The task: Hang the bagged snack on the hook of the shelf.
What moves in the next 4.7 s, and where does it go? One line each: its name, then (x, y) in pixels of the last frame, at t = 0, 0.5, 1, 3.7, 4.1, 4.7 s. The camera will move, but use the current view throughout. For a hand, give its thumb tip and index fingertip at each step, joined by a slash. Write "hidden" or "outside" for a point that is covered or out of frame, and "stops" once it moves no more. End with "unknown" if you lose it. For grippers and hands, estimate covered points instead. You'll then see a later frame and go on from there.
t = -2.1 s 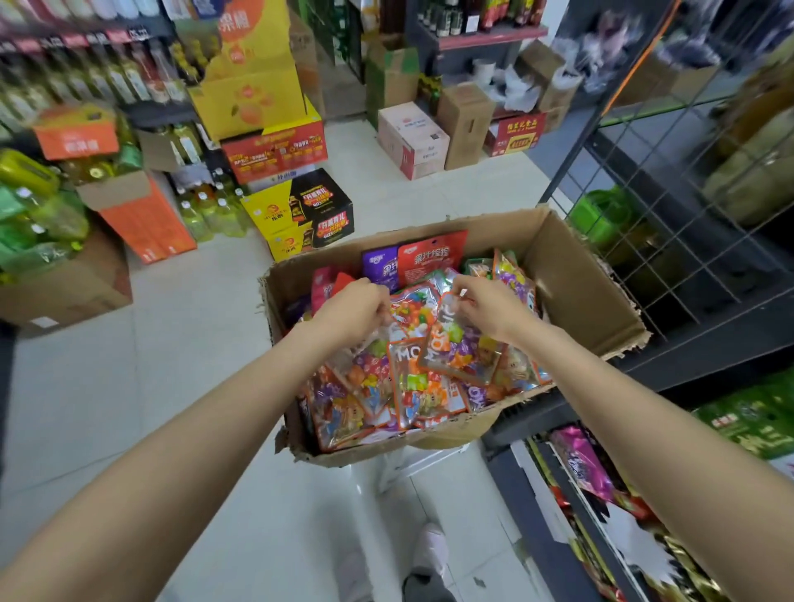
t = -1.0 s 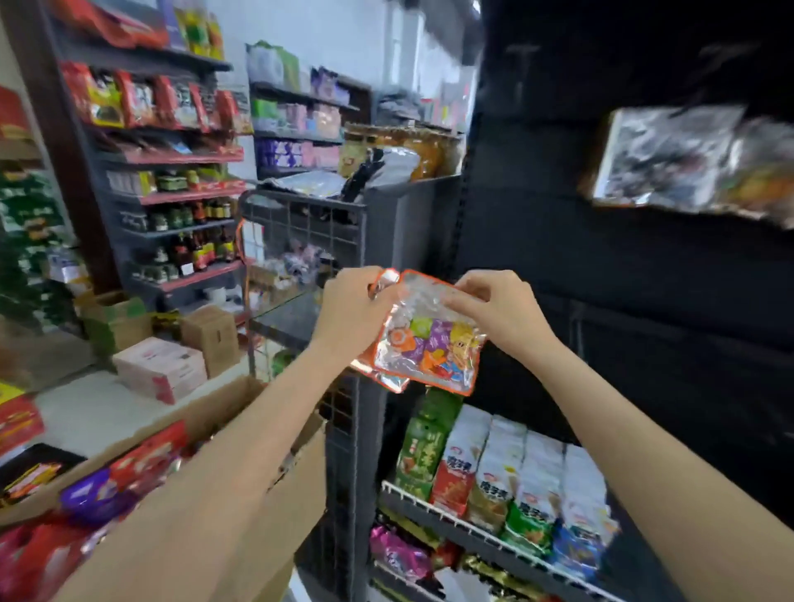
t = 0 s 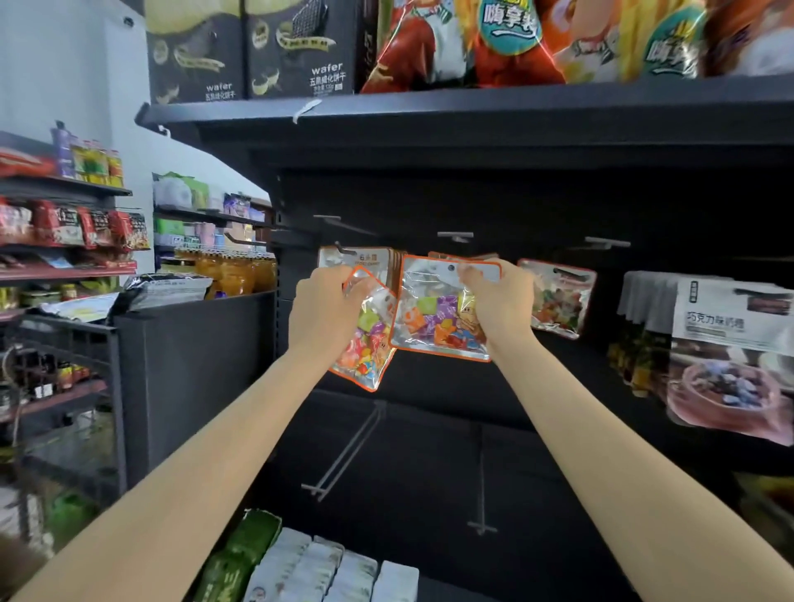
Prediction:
orange-edged candy bag: (365, 330) (375, 326) (394, 326) hidden hidden hidden
left hand: (369, 269)/(361, 284) (373, 262)/(366, 267) (393, 269)/(389, 282) outside outside outside

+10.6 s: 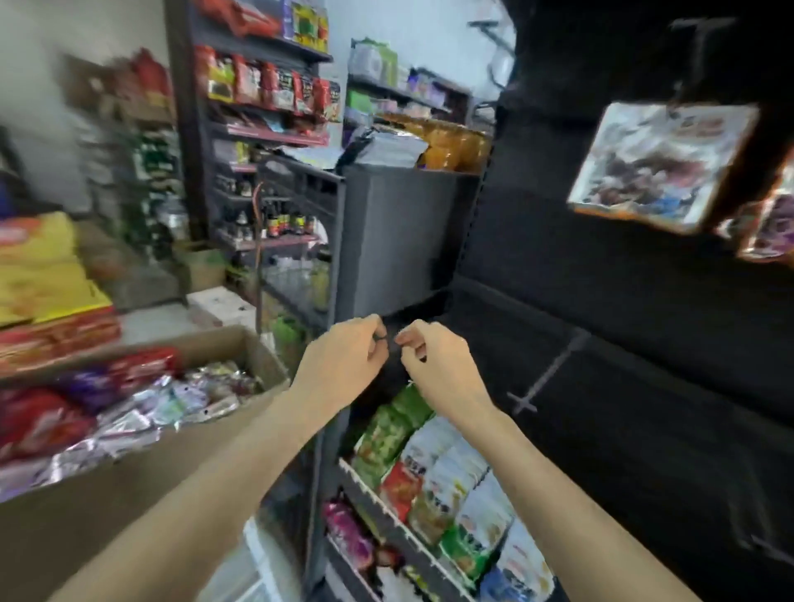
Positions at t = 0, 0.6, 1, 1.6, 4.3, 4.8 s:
orange-edged candy bag: hidden (191, 427) hidden hidden hidden outside
red-edged candy bag: hidden hidden (128, 419) (118, 373) outside outside
left hand: (383, 339)/(382, 332) (113, 422)/(120, 415) (117, 429)/(117, 416) (114, 364)/(102, 358) outside outside

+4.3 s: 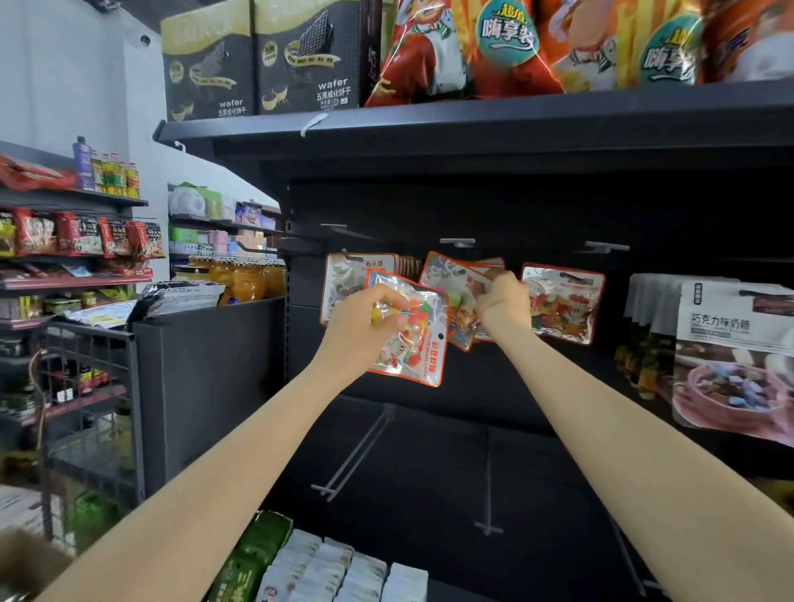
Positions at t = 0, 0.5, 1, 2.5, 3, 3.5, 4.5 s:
red-edged candy bag: (407, 330) (470, 324) (552, 326) (560, 319) (557, 310) (554, 302) hidden
left hand: (407, 310)/(410, 305) (470, 309)/(454, 272) (569, 326)/(565, 256) (593, 324)/(566, 256) unknown

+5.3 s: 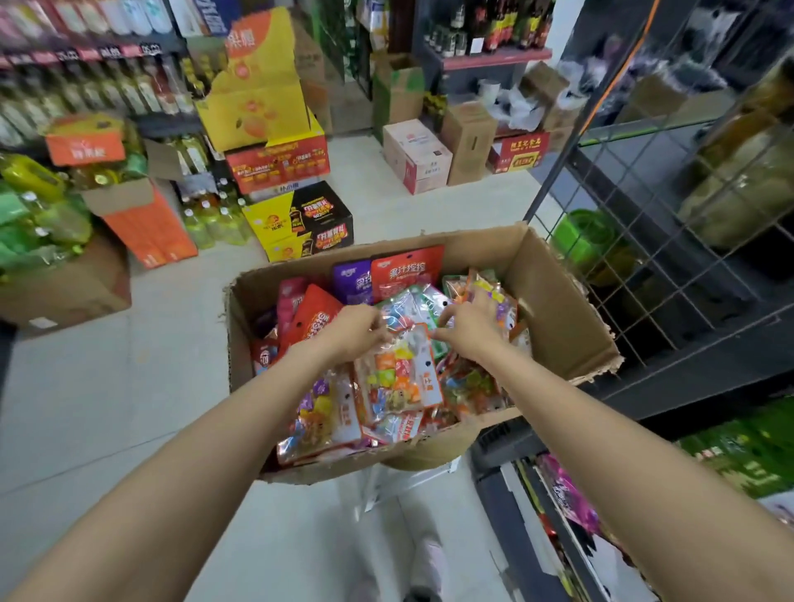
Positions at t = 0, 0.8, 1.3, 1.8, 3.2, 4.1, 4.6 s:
orange-edged candy bag: (397, 372) (571, 305) hidden hidden hidden hidden hidden
green-edged candy bag: (418, 310) (659, 257) hidden hidden hidden hidden hidden
left hand: (389, 333)/(381, 338) (536, 231)/(528, 250) unknown
right hand: outside (668, 253)/(699, 266) unknown

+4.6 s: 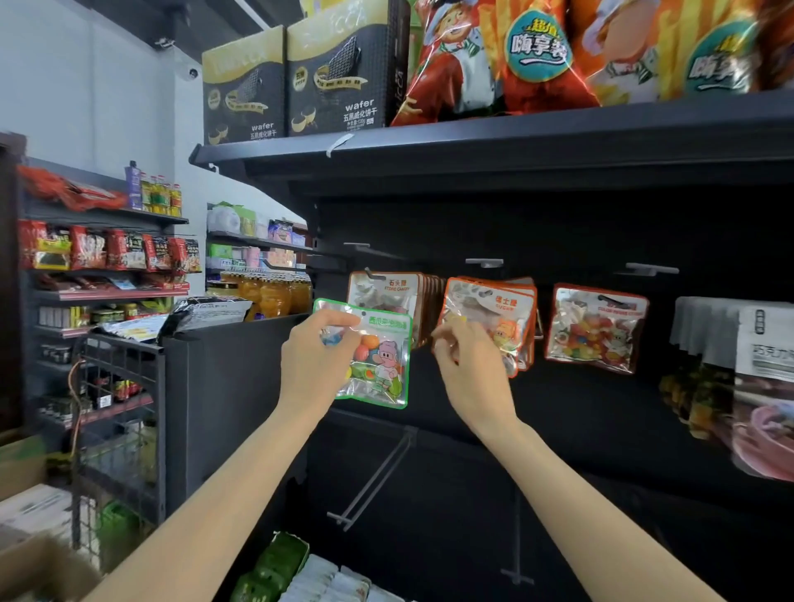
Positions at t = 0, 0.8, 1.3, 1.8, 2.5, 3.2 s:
green-edged candy bag: (365, 354) (252, 292) (268, 292) (288, 288) (324, 292) hidden
left hand: (351, 324)/(353, 314) (240, 272)/(244, 253) (252, 272)/(251, 249) (279, 254)/(298, 245) (270, 302)/(279, 295) outside

